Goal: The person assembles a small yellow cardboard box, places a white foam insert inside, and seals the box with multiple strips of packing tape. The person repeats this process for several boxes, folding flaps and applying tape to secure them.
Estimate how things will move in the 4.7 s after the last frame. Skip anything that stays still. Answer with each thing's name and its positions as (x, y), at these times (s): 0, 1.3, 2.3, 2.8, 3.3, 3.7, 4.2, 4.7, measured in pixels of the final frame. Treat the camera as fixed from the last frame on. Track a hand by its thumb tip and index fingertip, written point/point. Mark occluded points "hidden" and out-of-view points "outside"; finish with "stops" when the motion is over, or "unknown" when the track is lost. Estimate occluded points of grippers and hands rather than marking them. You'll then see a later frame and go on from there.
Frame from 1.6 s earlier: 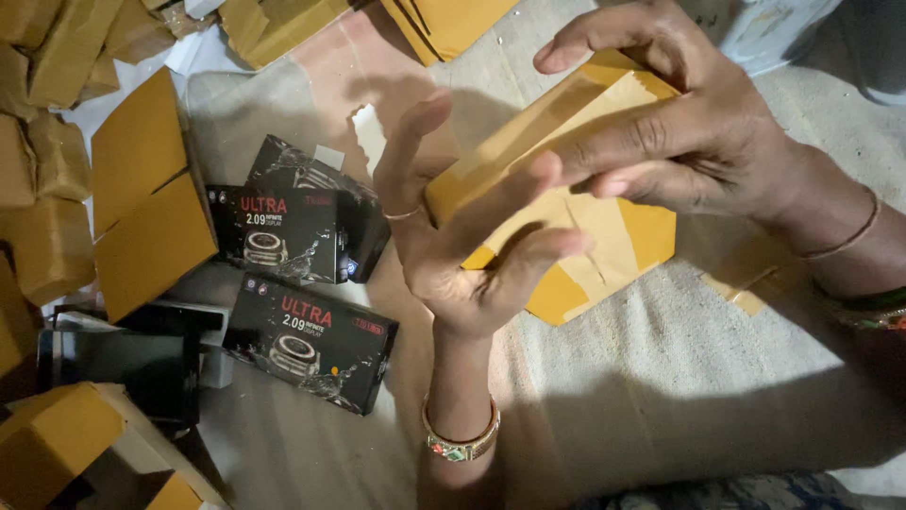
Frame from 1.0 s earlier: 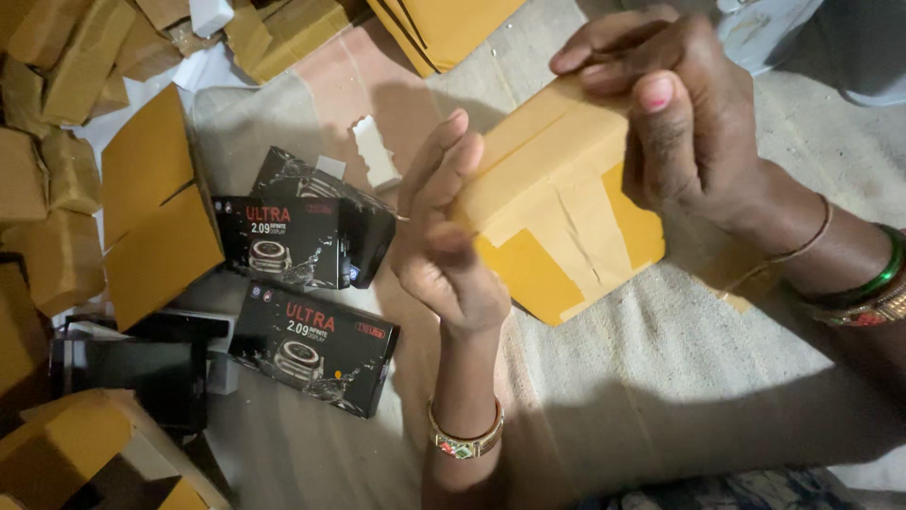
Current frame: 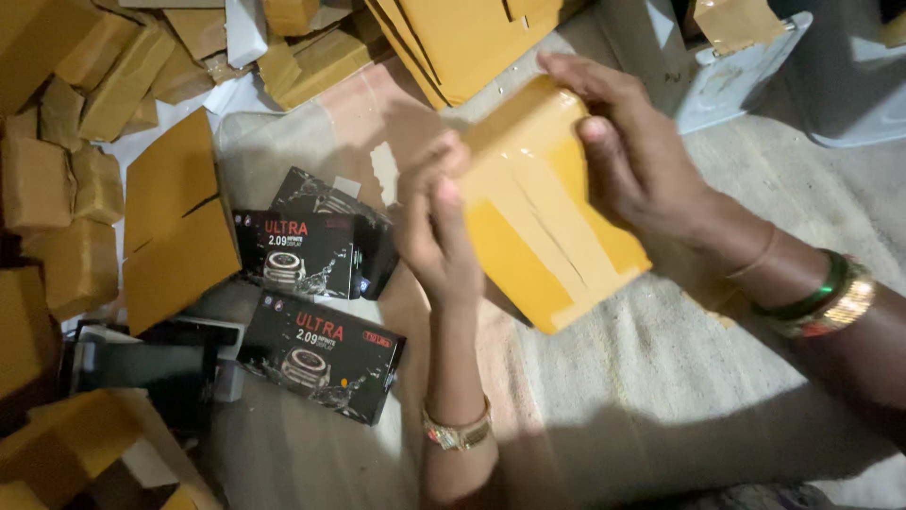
taped yellow cardboard box: (545, 205) (522, 203) (521, 217) (513, 198) (518, 204) (518, 202) (554, 211) (571, 203)
left hand: (442, 183)/(449, 154) (420, 155)/(432, 155) (432, 158)/(424, 160) (427, 153)/(417, 142) (423, 155)/(430, 150) (414, 154)/(419, 140) (351, 180)/(409, 136) (475, 198)/(439, 122)
right hand: (577, 136)/(558, 80) (534, 337)/(521, 218) (447, 153)/(454, 126) (490, 229)/(485, 148) (580, 311)/(499, 220) (606, 262)/(573, 128) (626, 284)/(567, 224) (474, 311)/(462, 250)

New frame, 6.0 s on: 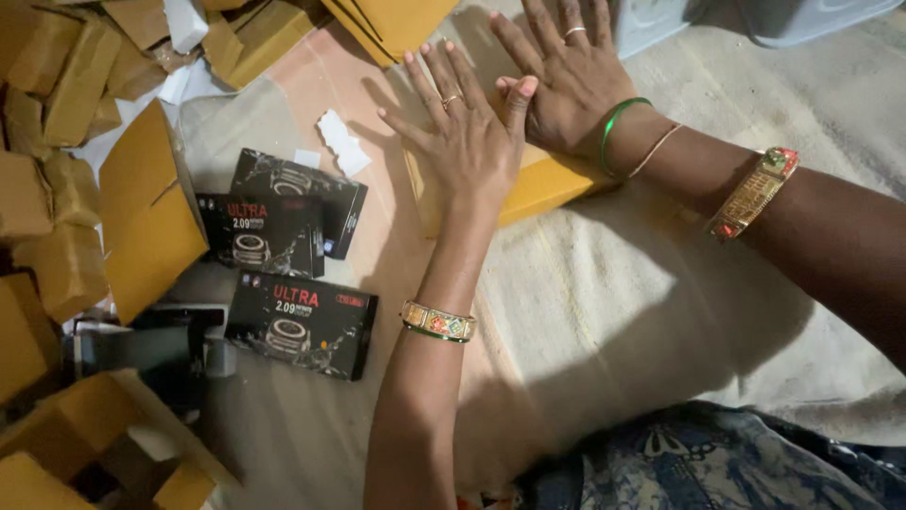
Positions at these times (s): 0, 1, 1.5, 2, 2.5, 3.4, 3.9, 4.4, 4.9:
taped yellow cardboard box: (510, 149) (520, 156) (503, 156) (508, 153) (515, 159) (474, 108) (477, 115) (488, 109) (478, 115)
left hand: (532, 87)/(446, 43) (444, 86)/(381, 46) (517, 123)/(464, 78) (539, 112)/(459, 62) (466, 99)/(410, 66) (424, 144)/(418, 127) (429, 150)/(421, 133) (391, 149)/(412, 132) (429, 143)/(429, 133)
right hand: (501, 87)/(500, 9) (519, 47)/(522, 20) (507, 119)/(498, 43) (493, 124)/(477, 59) unknown

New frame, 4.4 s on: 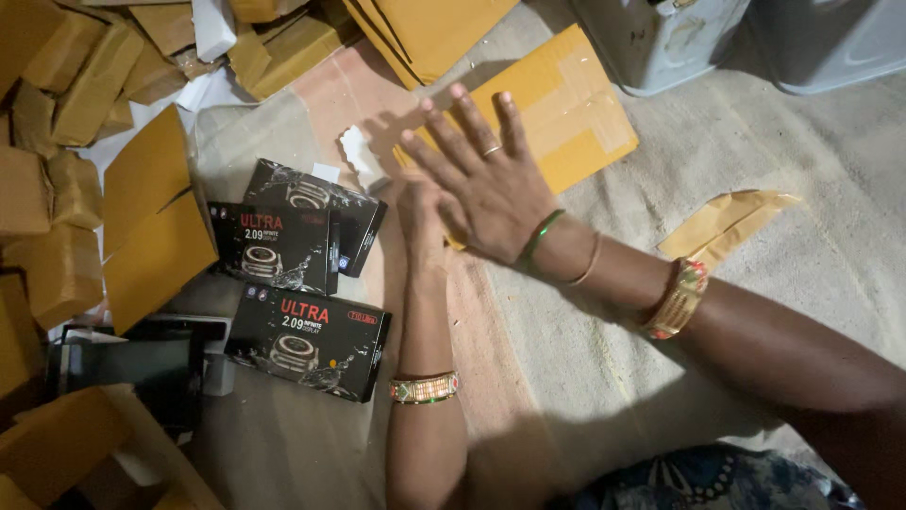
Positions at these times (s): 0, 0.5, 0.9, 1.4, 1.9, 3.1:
taped yellow cardboard box: (517, 135) (507, 140) (511, 140) (508, 138) (511, 137) (604, 67)
left hand: (415, 168)/(433, 153) (457, 164)/(453, 154) (415, 135)/(399, 140) (437, 134)/(417, 141) (398, 143)/(422, 146) (420, 166)/(426, 123)
right hand: (432, 190)/(409, 126) (548, 80)/outside (559, 63)/(557, 44) (563, 54)/(562, 43) (553, 93)/(566, 36) (720, 61)/outside

